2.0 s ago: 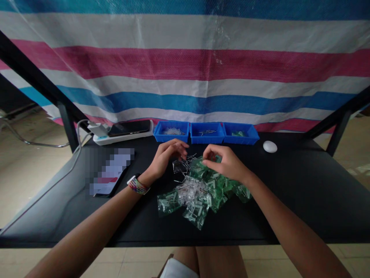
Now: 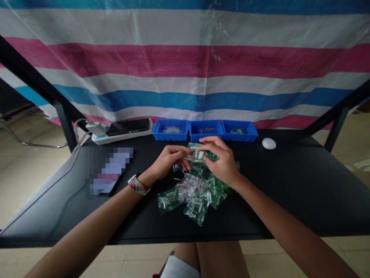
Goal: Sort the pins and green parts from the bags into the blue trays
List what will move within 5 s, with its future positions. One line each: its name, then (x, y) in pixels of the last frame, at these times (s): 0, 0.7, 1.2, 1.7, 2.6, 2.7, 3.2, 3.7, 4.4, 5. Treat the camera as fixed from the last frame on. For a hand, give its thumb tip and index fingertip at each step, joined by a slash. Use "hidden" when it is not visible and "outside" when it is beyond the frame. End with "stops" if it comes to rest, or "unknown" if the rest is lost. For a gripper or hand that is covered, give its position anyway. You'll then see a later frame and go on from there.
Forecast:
small clear bag of parts: hidden hidden hidden hidden hidden hidden hidden (204, 157) (200, 159) (200, 151)
left hand: (192, 152)/(191, 157) (192, 149)/(191, 153) (187, 143)/(191, 161) (192, 151)/(191, 159) (189, 148)/(190, 157) (188, 148)/(190, 157) (188, 149)/(189, 157) (198, 156)/(197, 159) (194, 150)/(187, 170) (199, 156)/(198, 158)
right hand: (205, 152)/(196, 151) (195, 153)/(199, 151) (200, 154)/(196, 154) (202, 148)/(198, 140) (238, 123)/(232, 124) (234, 126)/(230, 129) (223, 159)/(221, 155) (209, 158)/(210, 150) (207, 159)/(208, 159) (208, 155)/(207, 147)

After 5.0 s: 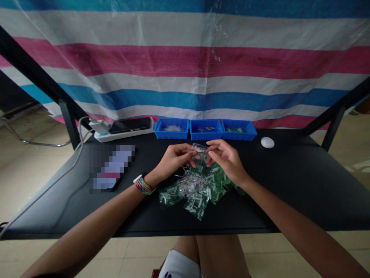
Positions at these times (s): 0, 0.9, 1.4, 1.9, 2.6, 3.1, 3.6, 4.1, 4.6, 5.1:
small clear bag of parts: (199, 148) (199, 153) (172, 128) (173, 128) hidden hidden hidden hidden hidden hidden
left hand: (198, 153)/(197, 155) (198, 154)/(198, 157) (172, 132)/(173, 130) (180, 140)/(183, 139) (200, 160)/(194, 165) (198, 165)/(195, 169) (197, 154)/(190, 171) (201, 158)/(199, 162) (200, 156)/(199, 160) (195, 149)/(197, 167)
right hand: (207, 152)/(206, 145) (208, 158)/(199, 156) (205, 161)/(197, 158) (204, 160)/(197, 161) (200, 162)/(200, 155) (201, 164)/(200, 159) (204, 157)/(202, 157) (209, 158)/(199, 152) (201, 159)/(206, 156) (209, 160)/(203, 161)

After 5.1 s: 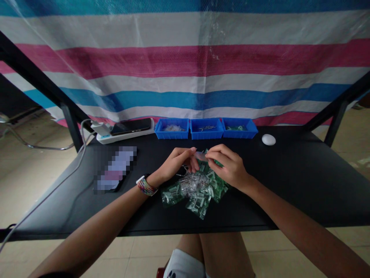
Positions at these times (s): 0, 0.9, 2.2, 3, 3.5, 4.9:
small clear bag of parts: (201, 156) (174, 127) hidden hidden hidden hidden
small clear bag of parts: hidden hidden (204, 149) (203, 152) (202, 152) (178, 130)
left hand: (196, 148)/(198, 166) (166, 129)/(167, 125) (201, 153)/(201, 153) (195, 147)/(195, 168) (200, 154)/(198, 159) (176, 133)/(174, 134)
right hand: (210, 158)/(204, 160) (202, 167)/(196, 166) (209, 149)/(211, 152) (206, 155)/(207, 153) (211, 152)/(207, 144) (216, 155)/(215, 149)

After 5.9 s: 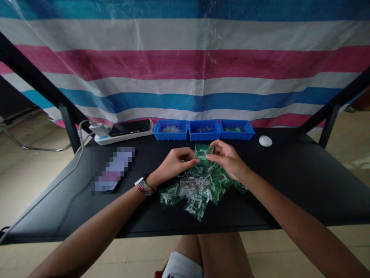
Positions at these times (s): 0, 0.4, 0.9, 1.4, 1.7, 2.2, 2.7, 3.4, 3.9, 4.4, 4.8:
small green bag of parts: (203, 152) (203, 153) (202, 158) (202, 153) (201, 154) (205, 152) (202, 154) (224, 132) (231, 129) stops
left hand: (201, 161)/(195, 164) (202, 162)/(194, 166) (194, 148)/(196, 168) (203, 162)/(196, 162) (203, 164)/(196, 161) (193, 147)/(188, 168) (200, 156)/(196, 160) (196, 150)/(196, 151) (193, 150)/(193, 152) stops
right hand: (205, 157)/(210, 150) (201, 162)/(205, 154) (208, 157)/(205, 158) (213, 154)/(205, 147) (202, 165)/(200, 148) (205, 157)/(206, 153) (209, 156)/(200, 146) (229, 133)/(229, 132) (233, 133)/(230, 129) (220, 159)/(220, 155) (221, 159)/(219, 153)

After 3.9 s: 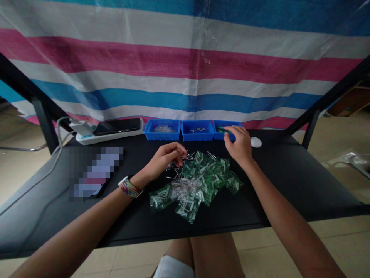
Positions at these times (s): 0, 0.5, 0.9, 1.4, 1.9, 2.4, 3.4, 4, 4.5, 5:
small green bag of parts: hidden hidden hidden (198, 154) (195, 155) (195, 157) (193, 158) (194, 155) (231, 122) hidden
left hand: (185, 151)/(185, 153) (186, 152)/(185, 154) (186, 153)/(186, 155) (194, 161)/(191, 163) (195, 163)/(187, 167) (184, 146)/(187, 174) (186, 158)/(195, 154) (192, 158)/(189, 155) (180, 155)/(187, 148) (178, 154)/(187, 152)
right hand: (225, 134)/(222, 130) (212, 160)/(212, 155) (213, 160)/(211, 154) (206, 151)/(203, 143) (195, 162)/(197, 156) (196, 160)/(199, 157) (198, 156)/(193, 154) (194, 160)/(194, 153) (239, 128)/(232, 118) (211, 143)/(208, 143)

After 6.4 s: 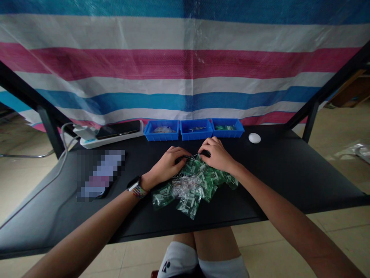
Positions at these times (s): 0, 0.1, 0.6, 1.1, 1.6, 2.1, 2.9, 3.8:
small green bag of parts: (198, 161) (198, 161) (204, 153) (194, 153) (193, 154) (193, 156) (194, 152) (194, 152)
left hand: (186, 159)/(192, 158) (186, 159)/(192, 158) (187, 160)/(192, 158) (191, 158)/(186, 158) (190, 157)/(183, 161) (189, 153)/(186, 166) (185, 152)/(177, 168) (190, 154)/(190, 157)
right hand: (201, 155)/(199, 155) (201, 156)/(200, 156) (205, 148)/(207, 145) (199, 151)/(200, 144) (194, 160)/(196, 153) (200, 154)/(194, 157) (194, 156)/(195, 152) (195, 153)/(193, 147)

